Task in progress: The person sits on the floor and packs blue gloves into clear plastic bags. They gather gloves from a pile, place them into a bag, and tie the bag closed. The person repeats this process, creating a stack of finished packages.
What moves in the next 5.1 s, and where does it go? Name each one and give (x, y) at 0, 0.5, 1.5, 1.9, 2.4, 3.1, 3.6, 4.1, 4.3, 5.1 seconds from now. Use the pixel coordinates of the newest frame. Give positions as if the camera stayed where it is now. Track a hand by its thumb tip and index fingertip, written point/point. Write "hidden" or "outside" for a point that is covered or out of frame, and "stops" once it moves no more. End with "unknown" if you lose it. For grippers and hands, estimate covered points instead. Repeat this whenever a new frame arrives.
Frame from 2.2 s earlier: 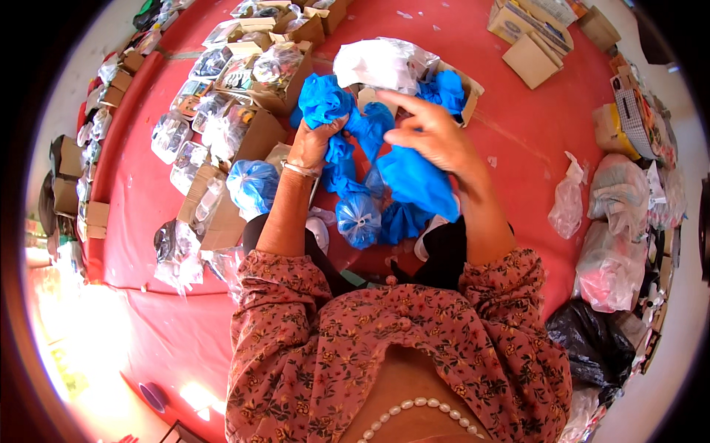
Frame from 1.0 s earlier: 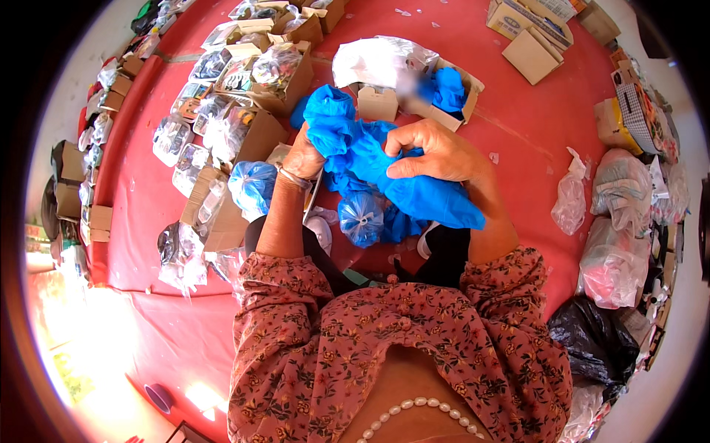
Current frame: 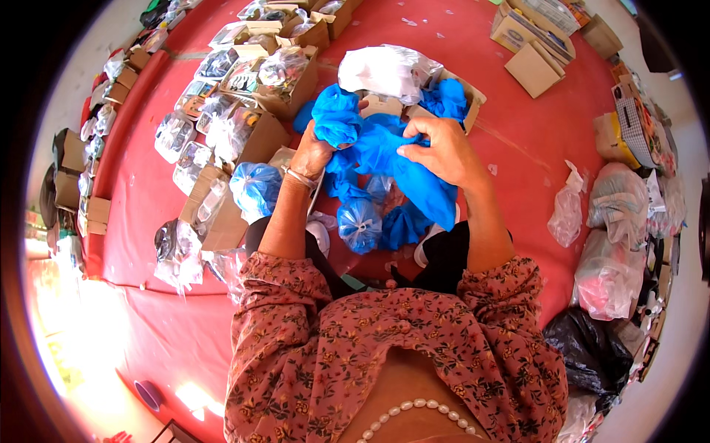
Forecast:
bunch of blue gloves: (336, 116) (344, 114) (346, 118) (349, 120) (335, 117) (337, 118) (335, 120) (346, 121) (350, 123) (352, 128)
loose blue gloves: (410, 168) (408, 168) (390, 146) (389, 160) (391, 148) (391, 149) (380, 159) (413, 113) (387, 105) (384, 142)
left hand: (353, 133)/(358, 107) (362, 138)/(362, 123) (364, 134)/(369, 118) (373, 138)/(375, 121) (369, 144)/(368, 120) (371, 143)/(368, 119) (362, 145)/(366, 124) (368, 130)/(367, 131) (373, 141)/(372, 124) (371, 154)/(373, 132)
right hand: (404, 149)/(410, 137) (410, 145)/(416, 136) (400, 107)/(406, 93) (386, 119)/(389, 100) (395, 118)/(393, 112) (398, 133)/(397, 123) (398, 136)/(385, 130) (434, 108)/(438, 100) (403, 123)/(406, 108) (392, 135)/(382, 123)

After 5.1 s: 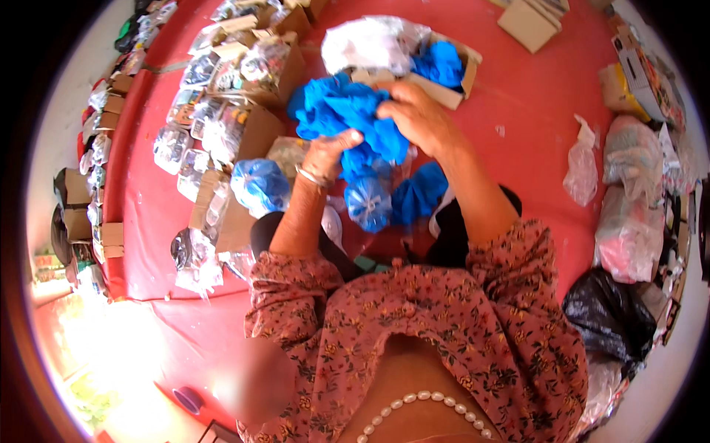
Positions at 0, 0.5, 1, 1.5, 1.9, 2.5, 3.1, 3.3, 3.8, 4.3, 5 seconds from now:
bunch of blue gloves: (335, 111) (336, 115) (331, 110) (349, 104) (364, 113) (288, 106) (302, 98) (304, 102) (317, 104) (310, 103) (303, 107)
crumpled blue gloves: (418, 194) (418, 194) (418, 194) (418, 194) (418, 194) (416, 193) (418, 187) (414, 168) (363, 81) (351, 102) (362, 90)
left hand: (360, 134)/(360, 110) (366, 136)/(362, 111) (367, 140)/(359, 103) (382, 140)/(375, 112) (388, 154)/(394, 136) (323, 105)/(317, 107) (330, 101)/(331, 103) (339, 107)/(336, 109) (358, 115)/(354, 96) (346, 112)/(344, 92) (345, 116)/(332, 98)
right hand: (377, 111)/(366, 100) (375, 111)/(366, 91) (365, 114)/(370, 86) (335, 130)/(355, 58) (354, 109)/(345, 90) (421, 178)/(428, 180) (420, 181)/(425, 178) (419, 156)/(418, 154) (387, 68)/(397, 65) (379, 83)/(379, 71) (403, 77)/(403, 72)

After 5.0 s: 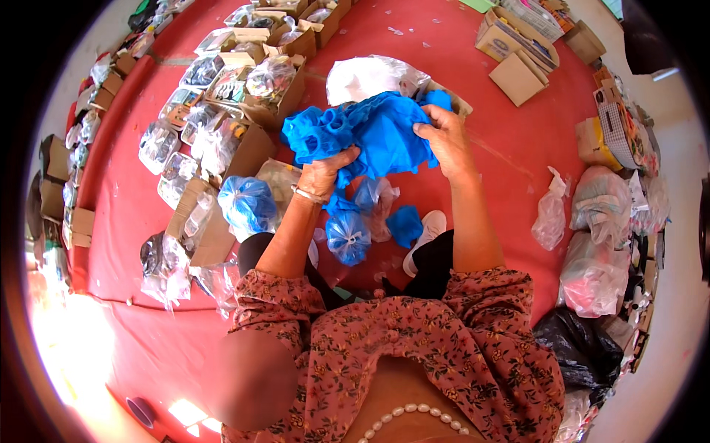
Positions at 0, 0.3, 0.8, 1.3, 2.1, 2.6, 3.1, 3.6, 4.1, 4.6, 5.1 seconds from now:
bunch of blue gloves: (318, 135) (315, 137) (336, 137) (340, 137) (331, 139) (353, 140) (357, 134) (371, 144) (371, 131) (358, 125) (368, 133)
crumpled blue gloves: (390, 133) (394, 143) (406, 130) (375, 142) hidden hidden hidden hidden hidden hidden hidden
left hand: (357, 152)/(347, 132) (350, 160)/(341, 133) (368, 160)/(361, 137) (367, 158)/(364, 136) (350, 150)/(343, 141) (364, 156)/(351, 141) (365, 158)/(344, 151) (345, 146)/(348, 146) (365, 156)/(349, 124) (356, 159)/(350, 135) (357, 151)/(351, 140)
right hand: (415, 125)/(413, 120) (410, 130)/(406, 108) (412, 121)/(421, 118) (376, 135)/(379, 118) (344, 160)/(351, 139) (340, 158)/(355, 144) (360, 142)/(372, 139) (385, 135)/(381, 125) (383, 134)/(392, 119) (362, 154)/(378, 110) (378, 159)/(380, 117)

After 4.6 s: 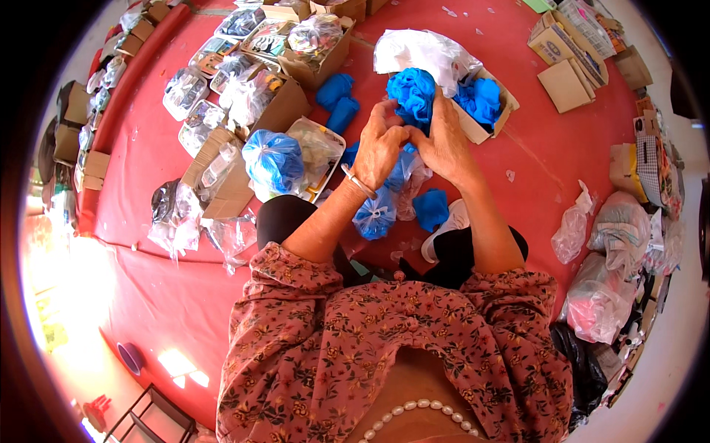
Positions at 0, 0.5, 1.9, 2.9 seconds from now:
bunch of blue gloves: (412, 96) (420, 107) (369, 104) (351, 90)
small blue glove: (430, 209) (430, 209) (430, 209) (445, 152)
left hand: (404, 132)/(400, 105) (408, 124)/(402, 111) (381, 97)/(383, 93) (361, 79)/(362, 78)
right hand: (410, 127)/(436, 85) (425, 136)/(435, 93) (437, 130)/(434, 127) (453, 152)/(453, 147)

